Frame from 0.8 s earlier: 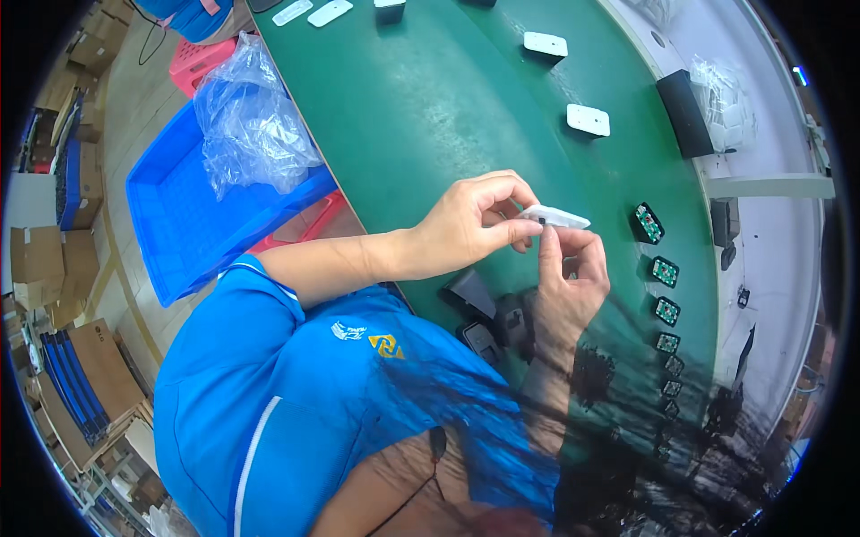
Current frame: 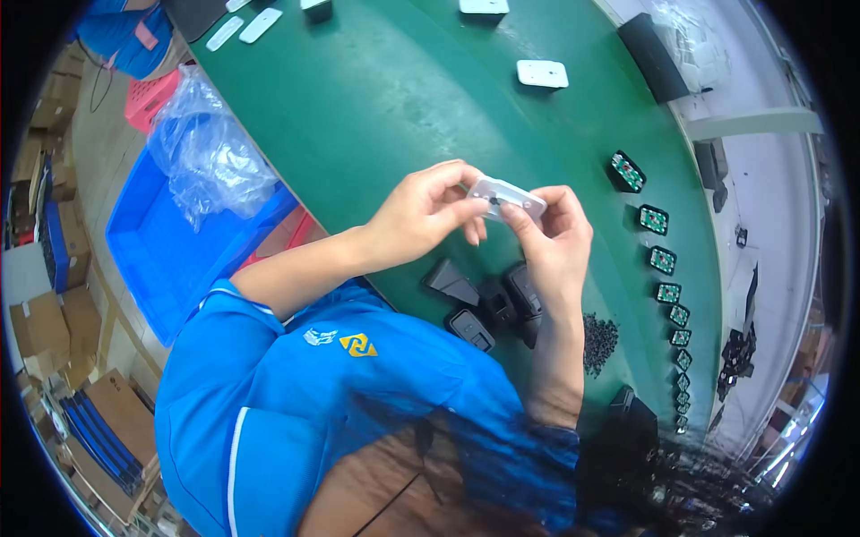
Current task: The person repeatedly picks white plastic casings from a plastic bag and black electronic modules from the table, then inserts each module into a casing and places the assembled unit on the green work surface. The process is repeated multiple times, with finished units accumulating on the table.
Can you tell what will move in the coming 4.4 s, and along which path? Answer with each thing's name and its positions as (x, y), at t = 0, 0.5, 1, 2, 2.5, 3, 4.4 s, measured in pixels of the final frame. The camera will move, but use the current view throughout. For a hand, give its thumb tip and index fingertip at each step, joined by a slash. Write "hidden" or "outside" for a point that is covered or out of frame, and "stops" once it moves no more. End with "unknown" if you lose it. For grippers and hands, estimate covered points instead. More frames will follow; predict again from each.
white plastic casing: (507, 200) (465, 151) (479, 143) hidden hidden (567, 126) (559, 93)
black electronic module: (626, 172) (625, 167) (562, 183) (456, 155) (487, 132) hidden hidden
left hand: (480, 200)/(494, 196) (465, 122)/(472, 116) (470, 186)/(477, 138) (427, 168)/(463, 148) (476, 150)/(481, 125) (555, 117)/(544, 108) (553, 117)/(563, 96)
right hand: (504, 205)/(522, 204) (613, 178)/(630, 162) (575, 191)/(590, 173) (496, 175)/(484, 144) (513, 130)/(508, 118) (681, 103)/(680, 103) unknown

